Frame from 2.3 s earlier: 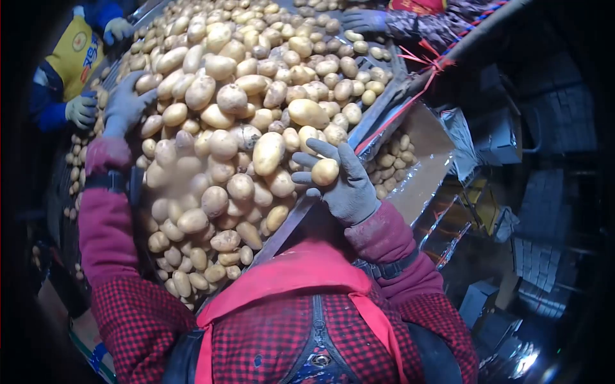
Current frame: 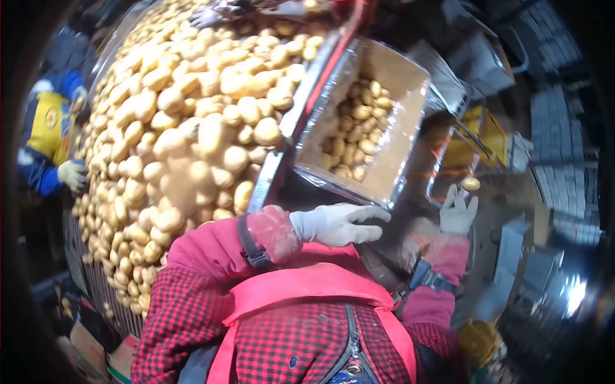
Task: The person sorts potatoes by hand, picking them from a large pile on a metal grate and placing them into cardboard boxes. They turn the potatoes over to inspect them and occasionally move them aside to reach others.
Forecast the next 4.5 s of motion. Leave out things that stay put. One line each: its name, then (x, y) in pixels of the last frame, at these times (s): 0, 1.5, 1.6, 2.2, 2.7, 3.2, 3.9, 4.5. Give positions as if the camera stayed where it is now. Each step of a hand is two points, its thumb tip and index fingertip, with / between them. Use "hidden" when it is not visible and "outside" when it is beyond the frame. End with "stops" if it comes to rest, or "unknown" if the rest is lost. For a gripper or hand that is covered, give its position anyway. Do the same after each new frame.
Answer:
oval potato with a dark spot: hidden (272, 145) (288, 157) (314, 185) (303, 163) (307, 166) (332, 133) (386, 167)
long yellow potato: hidden hidden hidden hidden (275, 106) (276, 135) (314, 94) (389, 130)
long yellow potato: hidden hidden hidden hidden hidden hidden (221, 58) (373, 140)
left hand: (375, 235)/(384, 216) (234, 133)/(242, 101) (239, 117)/(245, 83) (237, 91)/(248, 74) (256, 108)/(263, 88) (179, 58)/(171, 56) (204, 81)/(187, 48) (359, 190)/(383, 155)
right hand: (467, 198)/(459, 186) (294, 125)/(269, 122) (308, 125)/(272, 134) (327, 145)/(294, 161) (310, 118)/(280, 107) (306, 113)/(273, 122) (356, 87)/(295, 84) (416, 142)/(385, 123)

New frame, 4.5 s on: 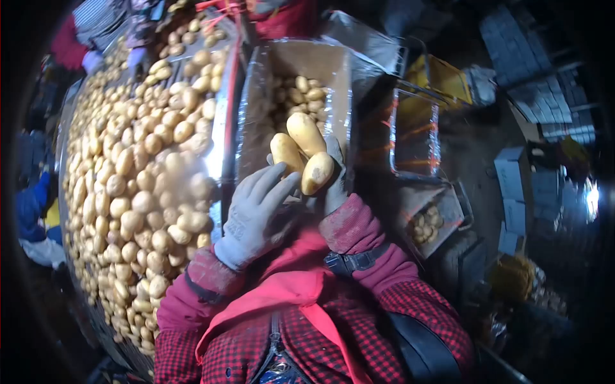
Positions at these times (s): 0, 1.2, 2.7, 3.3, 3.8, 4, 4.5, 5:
oval potato with a dark spot: (317, 173) (417, 141) hidden hidden hidden hidden hidden hidden
long yellow potato: (306, 133) (402, 137) hidden hidden hidden hidden hidden hidden
long yellow potato: (286, 156) (402, 146) hidden hidden hidden hidden hidden hidden
pale oblong potato: hidden hidden hidden (157, 175) (165, 169) (170, 159) (194, 147) (274, 161)
left hand: (289, 213)/(293, 172) (273, 226)/(276, 205) (82, 187)/(74, 179) (88, 172)/(86, 152) (91, 161)/(80, 159) (92, 163)/(86, 163) (93, 169)/(87, 174) (63, 187)/(75, 178)
right hand: (337, 134)/(301, 127) (442, 152)/(429, 153) (224, 153)/(205, 161) (156, 164)/(150, 157) (163, 168)/(157, 154) (175, 166)/(166, 140) (204, 118)/(187, 143) (275, 131)/(259, 144)

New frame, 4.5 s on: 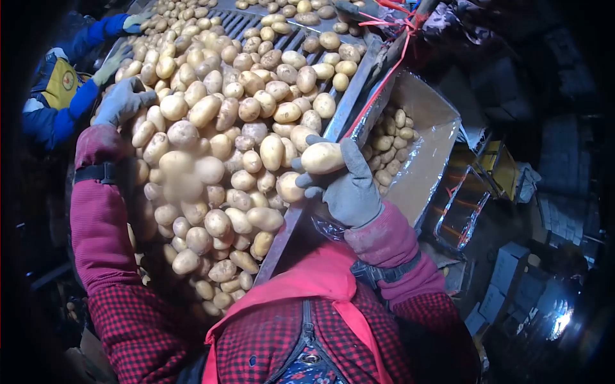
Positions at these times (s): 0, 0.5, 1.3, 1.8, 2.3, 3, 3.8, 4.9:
pale oblong potato: (322, 157) (377, 201) (396, 215) (473, 219) hidden hidden hidden hidden
small oval yellow potato: hidden (118, 122) (280, 187) (333, 218) (367, 238) (365, 214) (454, 232) hidden
left hand: (151, 96)/(140, 96) (105, 105)/(125, 99) (282, 199)/(296, 164) (324, 209)/(322, 171) (356, 262)/(370, 223) (221, 260)/(220, 241) (212, 248)/(212, 226) (161, 214)/(140, 190)
right hand: (356, 140)/(308, 143) (395, 178)/(367, 176) (414, 212)/(405, 197) (476, 225)/(470, 216) (380, 229)/(355, 215) (384, 206)/(357, 195) (471, 231)/(456, 221) (343, 213)/(320, 195)

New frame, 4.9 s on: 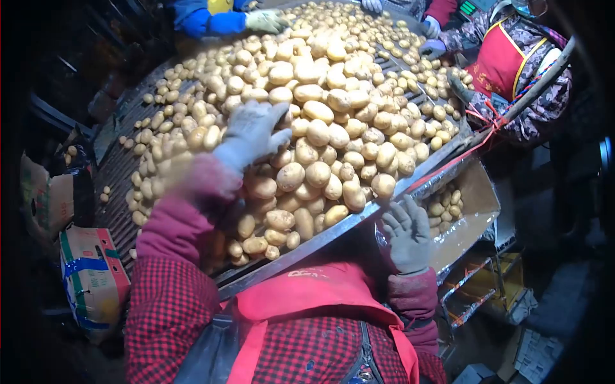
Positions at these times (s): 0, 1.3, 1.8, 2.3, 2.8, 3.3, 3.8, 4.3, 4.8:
pinkish blemished potato: hidden (327, 217) (312, 245) (325, 242) (325, 241) (322, 257) (356, 295) (396, 321) (420, 372)
small blemished potato: hidden hidden (296, 227) (306, 227) (309, 224) (307, 239) (349, 273) (391, 305) (429, 366)
large yellow potato with a dark spot: hidden hidden (147, 239) (158, 234) (156, 228) (189, 234) (270, 242) (400, 285) (439, 357)
left hand: (286, 133)/(286, 104) (196, 196)/(190, 170) (260, 244)/(251, 210) (173, 237)/(152, 218) (156, 235)/(165, 223) (167, 231)/(188, 220) (251, 223)/(283, 223) (389, 289)/(398, 266) (340, 226)/(345, 208)
right hand: (419, 214)/(406, 197) (341, 195)/(318, 200) (295, 228)/(285, 205) (314, 210)/(295, 207) (321, 205)/(298, 203) (319, 223)/(301, 218) (368, 256)/(340, 259) (407, 292)/(387, 274) (437, 363)/(438, 356)

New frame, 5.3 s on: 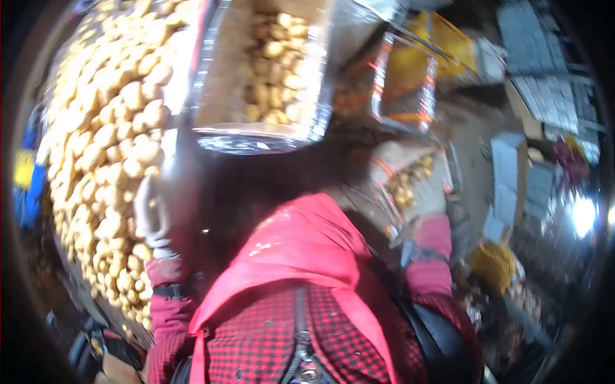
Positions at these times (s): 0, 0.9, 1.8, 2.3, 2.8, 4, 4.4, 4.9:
round scuffed potato: hidden (138, 80) (139, 32) (173, 40) (172, 80) hidden hidden hidden
mottled oval potato: hidden hidden hidden hidden hidden (91, 76) (114, 76) (151, 78)
left hand: (156, 193)/(148, 178) (157, 198)/(142, 182) (147, 148)/(138, 117) (133, 70)/(122, 56) (110, 91)/(111, 69) (94, 89)/(87, 70) (109, 65)/(110, 52) (71, 129)/(57, 115)
right hand: (424, 188)/(421, 177) (164, 135)/(153, 100) (142, 27)/(147, 32) (184, 20)/(173, 32) (177, 61)/(167, 62) (165, 58)/(168, 59) (134, 69)/(136, 71) (147, 82)/(137, 69)

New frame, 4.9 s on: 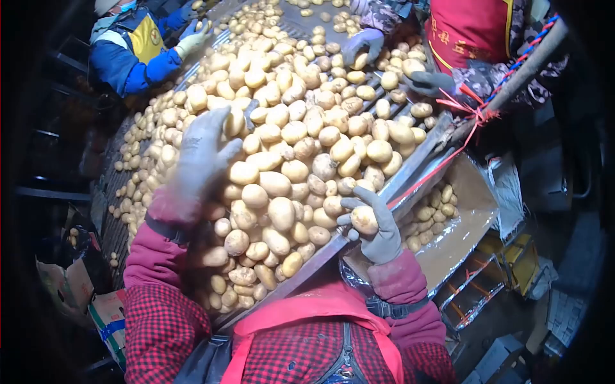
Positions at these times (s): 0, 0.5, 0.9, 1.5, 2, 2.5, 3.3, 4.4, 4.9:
mottled oval potato: (364, 220) (359, 220) (358, 220) (362, 219) (372, 209) (371, 209) (429, 245) hidden hidden
plump yellow potato: hidden hidden hidden (276, 67) (369, 178) (365, 178) (432, 224) hidden hidden
left hand: (237, 141)/(230, 104) (252, 113)/(244, 83) (268, 84)/(261, 60) (277, 82)/(285, 53) (350, 95)/(355, 75) (332, 70)/(331, 62) (420, 205)/(425, 203) (393, 253)/(399, 240) (252, 189)/(238, 157)
right hand: (358, 218)/(356, 189) (372, 205)/(350, 191) (362, 210)/(348, 190) (363, 217)/(346, 195) (384, 185)/(357, 178) (382, 185)/(353, 179) (446, 244)/(427, 235) (482, 290)/(478, 275) (439, 223)/(419, 209)

